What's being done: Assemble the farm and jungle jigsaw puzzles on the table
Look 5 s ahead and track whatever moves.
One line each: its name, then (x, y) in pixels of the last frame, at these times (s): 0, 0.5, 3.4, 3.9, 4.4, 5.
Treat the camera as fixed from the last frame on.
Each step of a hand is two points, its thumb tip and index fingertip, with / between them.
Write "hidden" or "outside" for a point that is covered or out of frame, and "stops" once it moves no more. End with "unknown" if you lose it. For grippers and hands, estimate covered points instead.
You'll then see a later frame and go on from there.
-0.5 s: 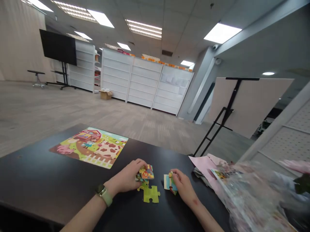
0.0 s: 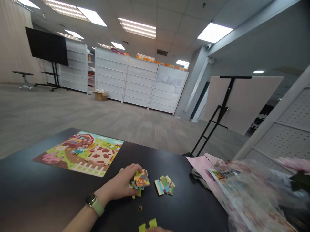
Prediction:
assembled farm jigsaw puzzle: (81, 152) (81, 152) (60, 153) (60, 152) (58, 149) (58, 149)
pile of jungle puzzle pieces: (140, 180) (143, 181) hidden hidden (139, 185) (148, 179)
small stack of blue-striped puzzle pieces: (165, 186) (165, 186) (165, 186) (165, 186) (165, 186) (158, 189)
orange and yellow puzzle piece: (141, 179) (174, 170) hidden hidden (169, 183) (158, 173)
left hand: (136, 193)/(142, 175) (141, 193)/(146, 178) (87, 150)/(83, 141) (84, 148)/(79, 140) unknown

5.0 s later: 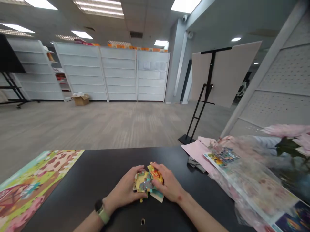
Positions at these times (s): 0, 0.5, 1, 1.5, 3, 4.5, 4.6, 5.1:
pile of jungle puzzle pieces: (147, 181) (145, 184) (139, 183) (139, 187) (148, 194) (181, 206) (181, 207) (189, 213)
orange and yellow puzzle piece: (155, 173) (162, 172) hidden hidden hidden hidden hidden hidden
left hand: (145, 194)/(144, 168) (131, 181)/(134, 169) (128, 199)/(131, 174) (125, 193)/(130, 188) (127, 208)/(135, 184) (124, 200)/(129, 185) (118, 202)/(122, 188) outside/(131, 220)
right hand: (153, 180)/(151, 163) (162, 177)/(157, 164) (146, 205)/(148, 174) (158, 187)/(154, 178) (151, 211)/(148, 197) (190, 211)/(183, 201) (189, 211)/(182, 202) (185, 213)/(178, 207)

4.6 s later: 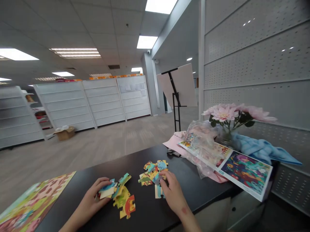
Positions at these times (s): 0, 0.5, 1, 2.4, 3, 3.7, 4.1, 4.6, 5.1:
pile of jungle puzzle pieces: (154, 174) (157, 173) (158, 169) (136, 169) (139, 165) stops
yellow, teal and gray puzzle piece: hidden hidden hidden (120, 183) (115, 182) (121, 181) (121, 174) (119, 174) (116, 174)
teal and green puzzle piece: hidden hidden hidden (113, 179) (107, 181) (104, 182) (107, 180) (107, 182) (109, 183)
green and yellow puzzle piece: hidden hidden hidden (106, 196) (101, 199) stops
left hand: (110, 195)/(113, 185) outside/(123, 205) (156, 191)/(159, 170) (103, 210)/(107, 194) (107, 185)/(112, 176) (104, 181)/(104, 175) (106, 176)/(108, 175) (107, 177)/(109, 177) (109, 180)/(110, 177)
right hand: (163, 179)/(159, 176) (160, 181)/(156, 180) (160, 184)/(156, 174) (144, 181)/(137, 176) (118, 181)/(111, 182) (123, 184)/(117, 177) (121, 178)/(121, 166) (117, 174)/(121, 167) (115, 172)/(119, 165)

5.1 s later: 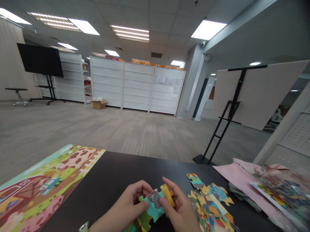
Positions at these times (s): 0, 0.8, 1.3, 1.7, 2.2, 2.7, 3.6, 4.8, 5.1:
yellow, teal and gray puzzle piece: (161, 195) (160, 199) (162, 200) (162, 200) (161, 199) (156, 189) (155, 191) stops
teal and green puzzle piece: (152, 209) (151, 217) (152, 217) (152, 218) (150, 219) (152, 219) (152, 227) stops
left hand: (153, 204)/(152, 195) (157, 208)/(154, 198) (157, 210)/(153, 199) (157, 209)/(154, 200) (157, 203)/(152, 200) (156, 198)/(145, 199) (157, 208)/(147, 200) (155, 207)/(147, 196) (155, 204)/(148, 196)
right hand: (162, 194)/(162, 178) (159, 199)/(157, 180) (159, 201)/(157, 181) (160, 200)/(157, 181) (158, 203)/(160, 175) (156, 201)/(159, 178) (158, 202)/(157, 189) (158, 198)/(165, 205) (157, 199)/(164, 204)

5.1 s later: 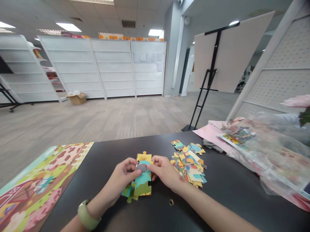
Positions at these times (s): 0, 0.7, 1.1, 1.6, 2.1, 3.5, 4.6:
yellow, teal and gray puzzle piece: (143, 161) (122, 145) (133, 159) (134, 163) (137, 166) (133, 186) (127, 185)
teal and green puzzle piece: (142, 185) (124, 163) (129, 180) (129, 181) (135, 184) (130, 209) (127, 207)
green and yellow puzzle piece: (130, 194) (130, 190) (153, 176) (152, 176) (147, 180) (145, 204) (141, 196)
yellow-green puzzle piece: hidden (169, 175) hidden hidden hidden (163, 179) (160, 185)
left hand: (142, 169)/(138, 166) (124, 152)/(118, 150) (134, 166)/(129, 161) (129, 186)/(137, 172) (137, 190)/(141, 176) (133, 200)/(144, 184) (134, 204)/(135, 185)
right hand: (143, 165)/(151, 168) (146, 192)/(131, 188) (153, 184)/(153, 178) (151, 185)/(150, 179) (147, 192)/(148, 185) (164, 189)/(156, 171) (166, 196)/(157, 184)

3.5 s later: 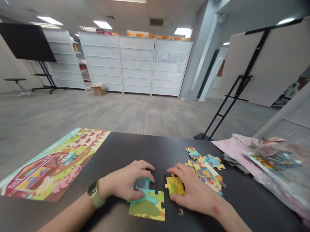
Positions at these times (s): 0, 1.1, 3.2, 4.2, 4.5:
yellow, teal and gray puzzle piece: (142, 183) (137, 180) (141, 182) (152, 176) (152, 176)
teal and green puzzle piece: (139, 206) (135, 202) (138, 205) (152, 198) (152, 198)
green and yellow puzzle piece: (155, 206) (151, 196) (154, 202) (167, 199) (167, 199)
yellow-green puzzle piece: (175, 186) (171, 191) (171, 200) (183, 199) (183, 199)
teal and orange puzzle piece: (193, 153) (193, 153) (193, 153) (190, 153) (164, 165)
left hand: (141, 197)/(154, 184) (142, 201)/(145, 182) (144, 201)/(149, 184) (147, 169)/(154, 169) (150, 170)/(153, 163)
right hand: (174, 196)/(168, 175) (176, 204)/(168, 189) outside/(230, 211) (191, 156)/(191, 150) (173, 172)/(161, 162)

